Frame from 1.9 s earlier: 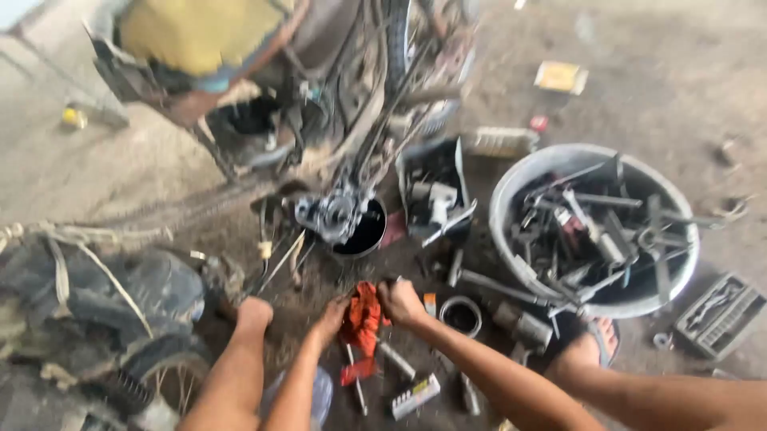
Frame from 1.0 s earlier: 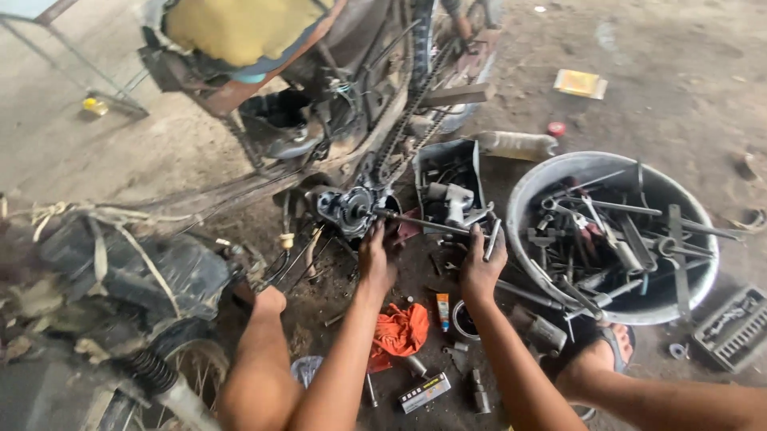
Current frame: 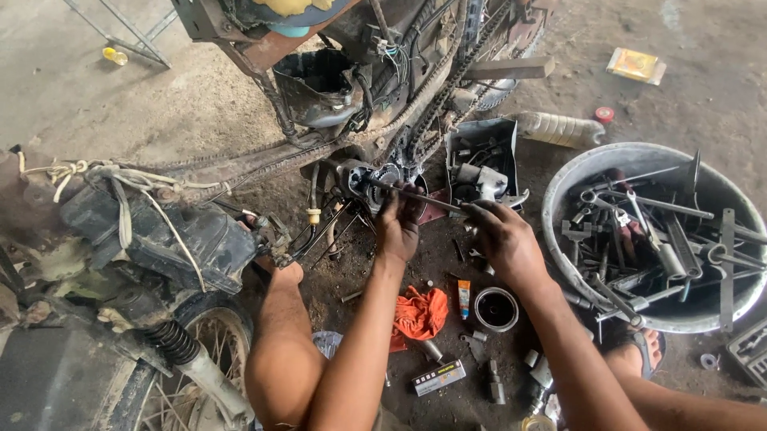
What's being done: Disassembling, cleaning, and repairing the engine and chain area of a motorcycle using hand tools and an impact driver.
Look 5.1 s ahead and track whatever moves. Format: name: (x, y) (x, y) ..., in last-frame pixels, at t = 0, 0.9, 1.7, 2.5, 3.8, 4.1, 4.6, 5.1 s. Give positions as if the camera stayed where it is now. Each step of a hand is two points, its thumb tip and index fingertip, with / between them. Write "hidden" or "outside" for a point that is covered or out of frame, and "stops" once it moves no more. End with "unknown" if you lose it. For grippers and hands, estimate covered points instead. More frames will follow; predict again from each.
left hand: (395, 192)/(400, 182) (414, 194)/(417, 197) (397, 191)/(389, 184) (429, 201)/(435, 196) (566, 222)/(521, 230) (573, 213)/(519, 226) (564, 217)/(517, 225) (564, 217)/(514, 225)
right hand: (479, 228)/(461, 209) (473, 263)/(470, 225) (457, 215)/(458, 223) (451, 227)/(450, 228) (473, 256)/(473, 256) (472, 261)/(473, 261) (469, 268)/(470, 268) (463, 259)/(466, 259)

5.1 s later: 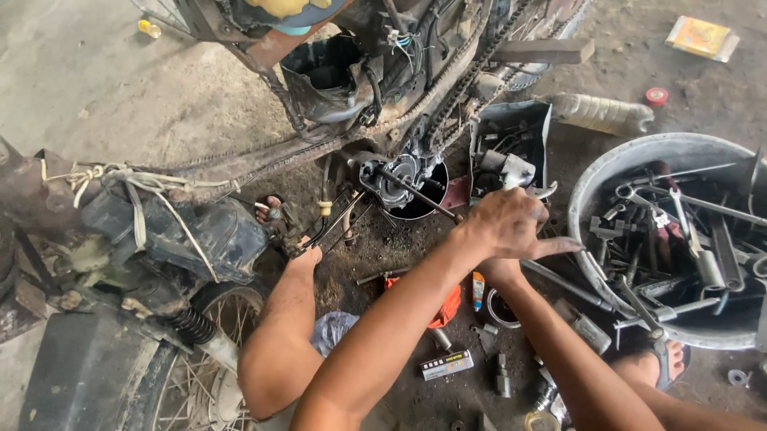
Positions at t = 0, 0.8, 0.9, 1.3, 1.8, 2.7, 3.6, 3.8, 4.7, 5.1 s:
orange rag: (448, 306) (448, 306) (448, 306) (448, 306) (448, 306) (448, 306) (448, 306) hidden hidden (545, 322)
T-handle socket wrench: (439, 207) (469, 245) (458, 245) (438, 215) (411, 226) (386, 308) hidden hidden hidden hidden
left hand: (577, 241)/(525, 242) (464, 272)/(472, 247) (458, 273)/(443, 225) (427, 274)/(422, 262) (414, 226)/(405, 215) (416, 262)/(407, 256) unknown
right hand: (475, 261)/(479, 261) (462, 248)/(469, 248) (473, 247)/(476, 250) (432, 226)/(425, 227) (412, 228)/(404, 236) (404, 312)/(409, 322) (429, 247)/(438, 253) (662, 227)/(657, 216) outside (739, 323)/(708, 329)

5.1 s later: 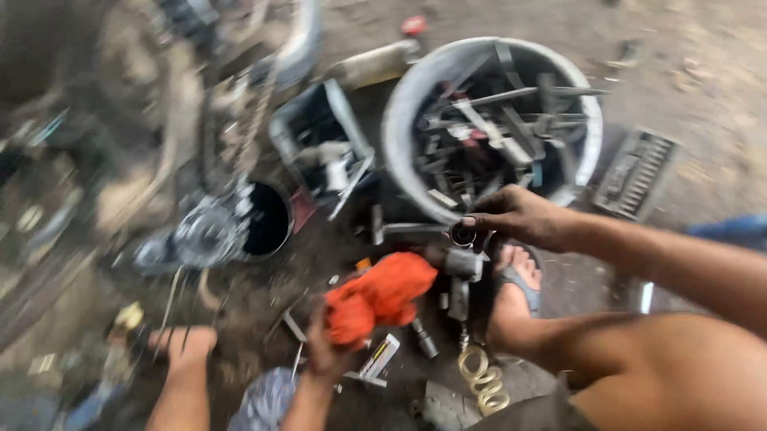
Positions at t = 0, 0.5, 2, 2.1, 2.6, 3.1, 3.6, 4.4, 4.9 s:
orange rag: (378, 296) (276, 369) (354, 392) stops
small silver flanged nut: (463, 232) hidden (196, 345) (201, 346) (186, 359) (191, 359) (200, 363) (226, 356) (238, 344)
left hand: (321, 295)/(351, 278) (232, 352)/(226, 349) (193, 359)/(186, 334) (194, 362)/(189, 334) (183, 377)/(175, 348) (190, 374)/(178, 348) (213, 374)/(190, 361) (231, 368)/(222, 348) (227, 350)/(228, 338)
right hand: (464, 225)/(458, 238) (226, 348)/(237, 350) (346, 347)/(344, 338) (346, 348)/(344, 337) (208, 345)/(205, 343) (186, 372)/(195, 374) (205, 375)/(202, 377) (227, 365)/(243, 359) (234, 345)/(238, 342)

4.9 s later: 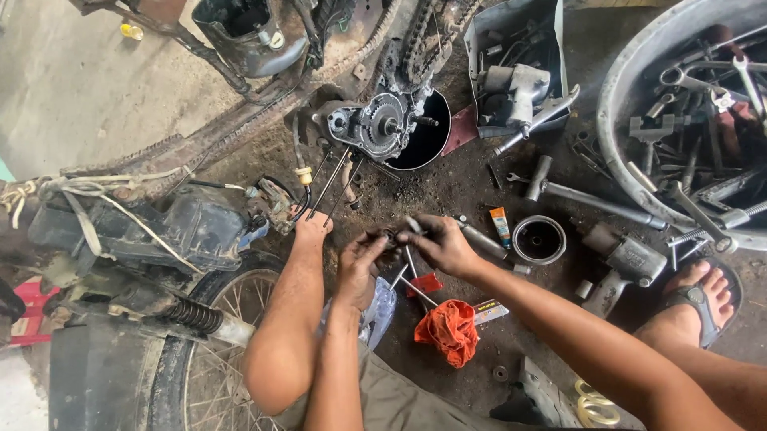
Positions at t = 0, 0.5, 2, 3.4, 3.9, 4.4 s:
small silver flanged nut: (391, 241) (394, 243) hidden hidden hidden (418, 254)
left hand: (382, 241)/(382, 231) (408, 250)/(402, 249) (378, 198)/(392, 209) (390, 202)/(403, 214) (393, 226)/(398, 216) (423, 257)/(429, 251)
right hand: (402, 239)/(404, 239) (409, 261)/(396, 222) (401, 127)/(406, 117) (390, 131)/(396, 120) (419, 241)/(424, 238) (524, 258)/(518, 220)

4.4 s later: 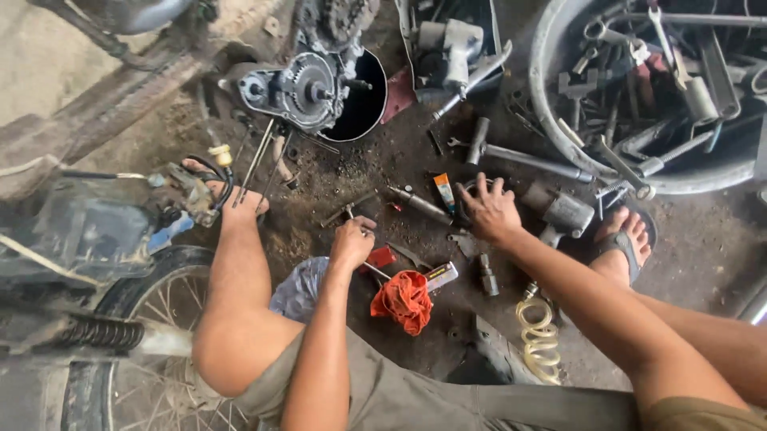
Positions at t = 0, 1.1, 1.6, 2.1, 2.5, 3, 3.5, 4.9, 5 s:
round metal flywheel rotor: (482, 201) (385, 232) (393, 161) (355, 97) (335, 86) (336, 81) (328, 79) (345, 83) (346, 81)
left hand: (369, 234)/(375, 227) (327, 211)/(332, 209) (367, 212)/(354, 209) (325, 132)/(317, 136) (314, 142)/(317, 142) (312, 143)/(318, 142) (309, 139)/(313, 138) (324, 122)/(340, 50) (321, 121)/(341, 52)
right hand: (469, 223)/(461, 186) (407, 187)/(371, 212) (414, 124)/(382, 151) (333, 125)/(374, 56) (319, 121)/(360, 49) (330, 120)/(354, 48) (326, 125)/(345, 47) (342, 121)/(337, 110) (338, 112)/(333, 106)

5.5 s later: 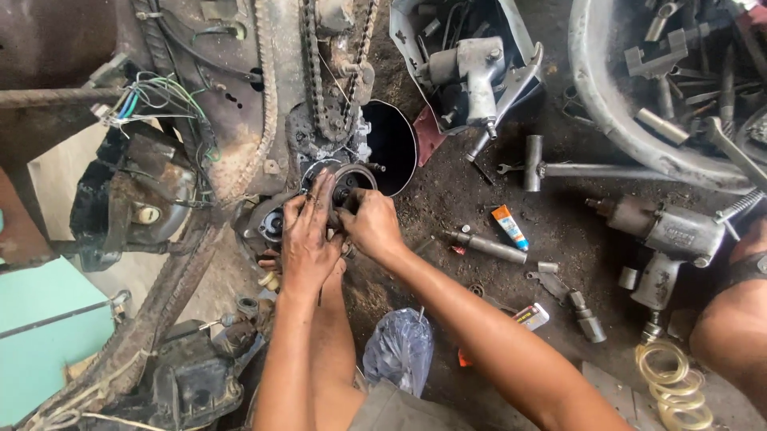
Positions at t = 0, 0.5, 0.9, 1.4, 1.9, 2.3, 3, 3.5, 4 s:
round metal flywheel rotor: (349, 194) (350, 192) (354, 186) (356, 179) (352, 186) (345, 192) (348, 198) stops
left hand: (338, 235)/(329, 184) (348, 231)/(332, 182) (364, 210)/(330, 184) (361, 209)/(332, 182) (358, 209)/(329, 179) (355, 219)/(319, 186) (349, 226)/(319, 191) (350, 232)/(319, 194) (334, 229)/(314, 206)
right hand: (337, 216)/(344, 218) (380, 200)/(387, 204) (396, 189)/(398, 181) (364, 185)/(362, 176) (348, 190)/(355, 185) (348, 197)/(356, 194) (337, 196)/(364, 205) (344, 207)/(358, 204) (352, 207)/(349, 197)

